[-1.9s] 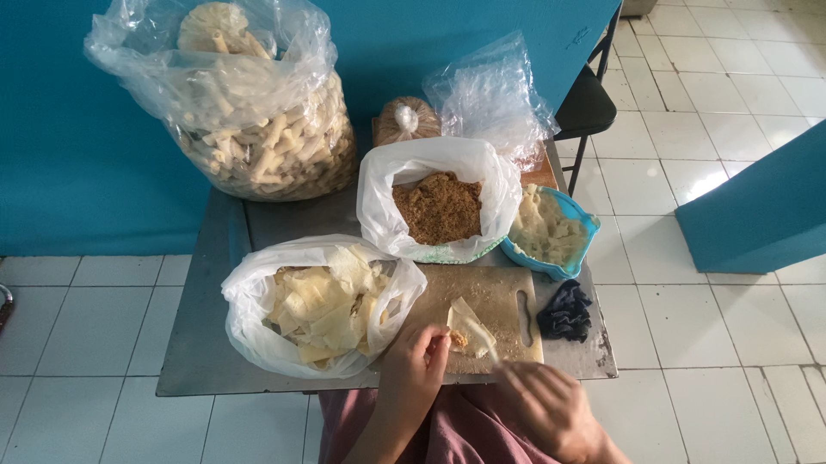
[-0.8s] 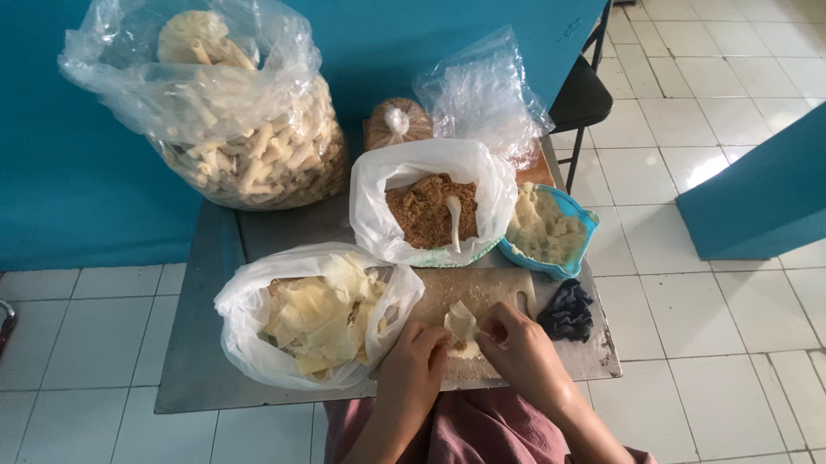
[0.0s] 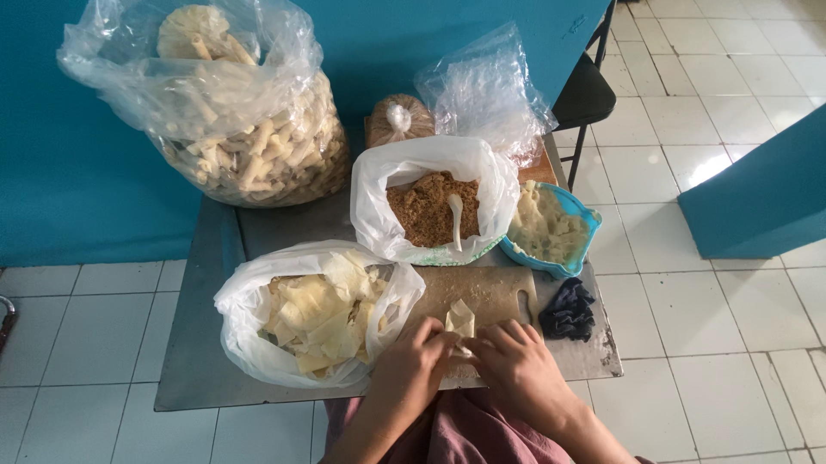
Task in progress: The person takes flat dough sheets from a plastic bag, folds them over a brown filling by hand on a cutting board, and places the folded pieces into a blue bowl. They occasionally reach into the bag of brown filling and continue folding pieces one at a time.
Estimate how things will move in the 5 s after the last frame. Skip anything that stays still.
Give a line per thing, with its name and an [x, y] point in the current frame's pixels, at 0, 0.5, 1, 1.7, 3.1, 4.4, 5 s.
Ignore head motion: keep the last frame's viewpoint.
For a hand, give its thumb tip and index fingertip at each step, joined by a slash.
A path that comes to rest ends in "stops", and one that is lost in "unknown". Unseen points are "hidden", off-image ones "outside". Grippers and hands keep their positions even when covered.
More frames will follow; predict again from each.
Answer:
left hand: [453, 355]/[455, 337] [450, 350]/[453, 339] [456, 336]/[445, 331] [452, 327]/[443, 320] [454, 334]/[450, 291] [279, 328]/[260, 305] [277, 324]/[267, 302]
right hand: [479, 365]/[466, 342] [475, 346]/[479, 339] [470, 338]/[469, 330] [469, 329]/[471, 321] [463, 342]/[466, 301] [213, 14]/outside [305, 269]/[304, 265]

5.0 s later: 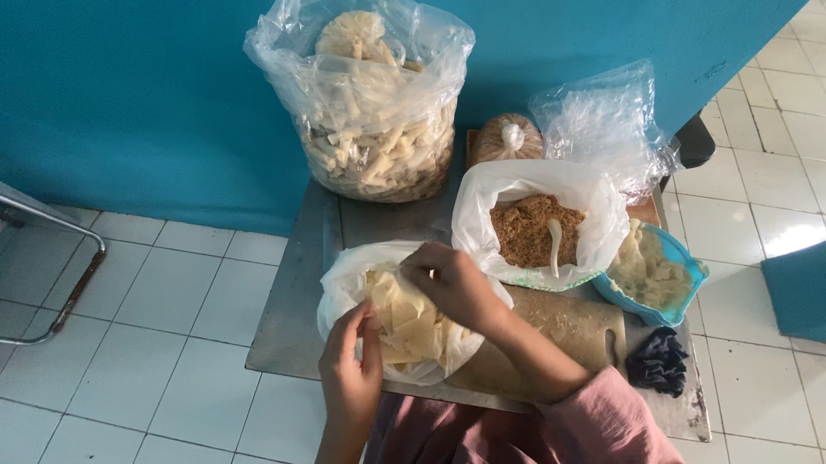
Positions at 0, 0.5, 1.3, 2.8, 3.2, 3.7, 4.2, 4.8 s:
small white plastic spoon: [555, 241] [555, 241] [555, 241] [555, 241] [555, 241] [555, 241] [557, 246] [581, 259]
thin pale dough sheet: hidden [446, 284] [589, 374] [562, 377] [560, 377] [554, 377] [560, 373] [553, 365]
left hand: [373, 325]/[367, 302] [413, 306]/[418, 294] [518, 370]/[511, 343] [532, 376]/[529, 354] [536, 376]/[524, 364] [530, 373]/[518, 364] [531, 374]/[522, 372] [523, 365]/[520, 359]
right hand: [407, 277]/[405, 273] [465, 272]/[459, 271] [591, 418]/[582, 374] [645, 321]/[640, 295] [593, 382]/[568, 345] [592, 391]/[559, 337] [572, 301]/[566, 273] [619, 271]/[616, 264]

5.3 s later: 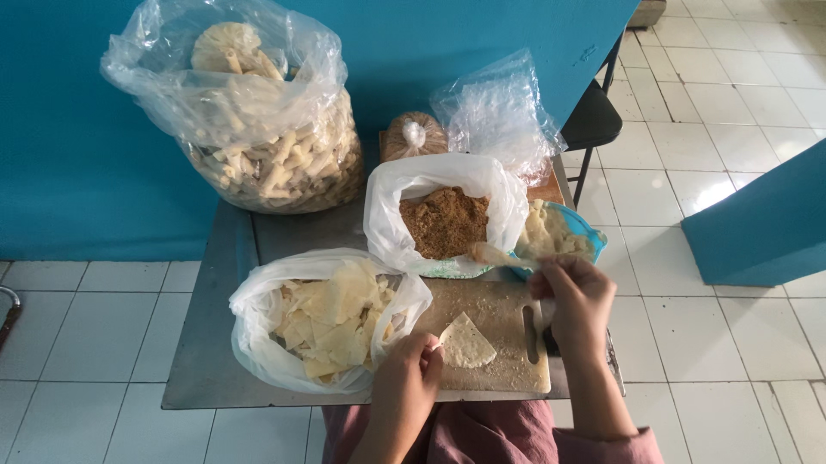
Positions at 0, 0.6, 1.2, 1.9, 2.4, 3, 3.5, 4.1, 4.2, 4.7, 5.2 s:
small white plastic spoon: [501, 258] [488, 357] [486, 290] [463, 250] stops
thin pale dough sheet: [465, 343] [473, 350] [471, 350] [470, 364] [464, 372] [465, 361] [469, 357] [467, 349] [468, 348] [464, 347] [461, 339]
left hand: [438, 350]/[434, 347] [446, 358]/[442, 350] [449, 362]/[453, 352] [455, 374]/[454, 366] [461, 390]/[455, 378] [457, 375]/[455, 351] [461, 378]/[463, 367] [464, 363]/[455, 356] [460, 360]/[452, 353] [456, 363]/[446, 355] [452, 345]/[443, 340]
right hand: [549, 265]/[542, 266] [526, 389]/[524, 374] [510, 332]/[513, 320] [489, 374]/[498, 363] [484, 374]/[488, 352] [481, 374]/[478, 356] [484, 384]/[478, 371] [478, 369]/[482, 357] [477, 364]/[481, 355] [473, 367]/[474, 352] [470, 348]/[474, 338]

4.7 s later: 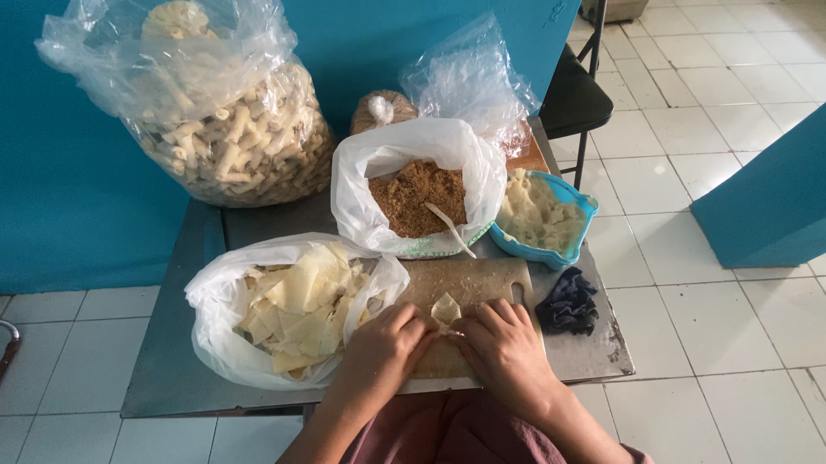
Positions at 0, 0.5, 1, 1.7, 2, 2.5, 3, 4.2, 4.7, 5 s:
thin pale dough sheet: [445, 318] [443, 312] [442, 308] [441, 306] [439, 307] [432, 302] [440, 300] hidden [235, 16] [235, 16]
left hand: [435, 337]/[425, 330] [431, 317]/[421, 313] [422, 312]/[415, 311] [432, 319]/[428, 307] [429, 309]/[422, 302] [433, 305]/[434, 278] [416, 321]/[432, 288] [281, 320]/[274, 290] [247, 286]/[235, 264] [258, 264]/[243, 241]
right hand: [457, 341]/[457, 324] [453, 320]/[457, 309] [452, 322]/[455, 308] [450, 322]/[454, 310] [453, 310]/[458, 300] [449, 312]/[443, 294] [457, 315]/[452, 289] [206, 8]/outside [234, 160]/[243, 152] [294, 240]/[295, 232]

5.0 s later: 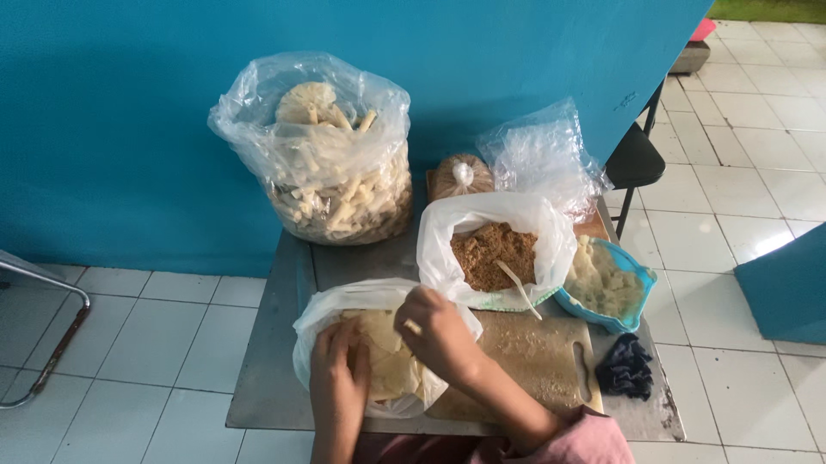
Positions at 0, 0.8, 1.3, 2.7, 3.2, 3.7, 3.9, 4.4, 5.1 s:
small white plastic spoon: [518, 284] [518, 284] [518, 284] [518, 284] [518, 284] [518, 284] [518, 284] [517, 277] [536, 288]
thin pale dough sheet: hidden hidden [482, 376] [528, 394] [521, 392] stops
left hand: [364, 343]/[354, 321] [402, 344]/[400, 333] [480, 392]/[484, 385] [499, 398]/[494, 372] [494, 394]/[489, 387] [491, 393]/[485, 385] stops
right hand: [399, 329]/[400, 323] [510, 397]/[504, 379] [506, 392]/[499, 353] [591, 326]/[596, 317] [537, 382]/[529, 368] [554, 408]/[525, 355] [564, 405]/[528, 359] [536, 293]/[533, 283] [574, 295]/[566, 292]

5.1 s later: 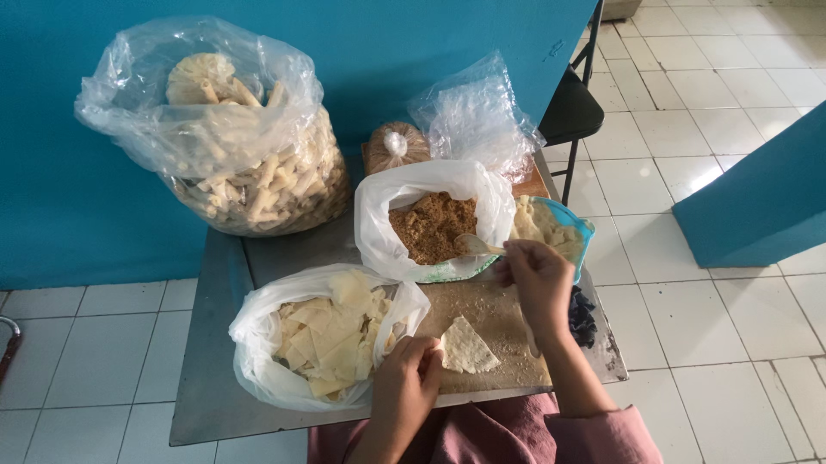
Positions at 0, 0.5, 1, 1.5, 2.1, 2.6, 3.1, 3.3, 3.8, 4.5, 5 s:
small white plastic spoon: [481, 246] [490, 248] [486, 354] [484, 363] [480, 270] [453, 229] stops
thin pale dough sheet: [466, 348] [466, 349] [468, 350] [469, 352] [469, 354] [464, 349] [458, 335] stops
left hand: [438, 354]/[434, 346] [437, 355]/[434, 345] [439, 357]/[435, 348] [442, 361]/[440, 349] [442, 368]/[448, 358] [443, 360]/[444, 351] [450, 356]/[445, 349] [450, 357]/[445, 347] [452, 359]/[449, 349] [443, 360]/[445, 349] [440, 351]/[444, 339]
right hand: [511, 247]/[504, 246] [521, 250]/[514, 253] [529, 367]/[520, 358] [521, 398]/[515, 379] [520, 285]/[509, 282] [487, 301]/[494, 295] [482, 349]/[478, 344] [470, 348]/[471, 333] [474, 368]/[467, 352] [469, 359]/[473, 352] [464, 356]/[464, 345]

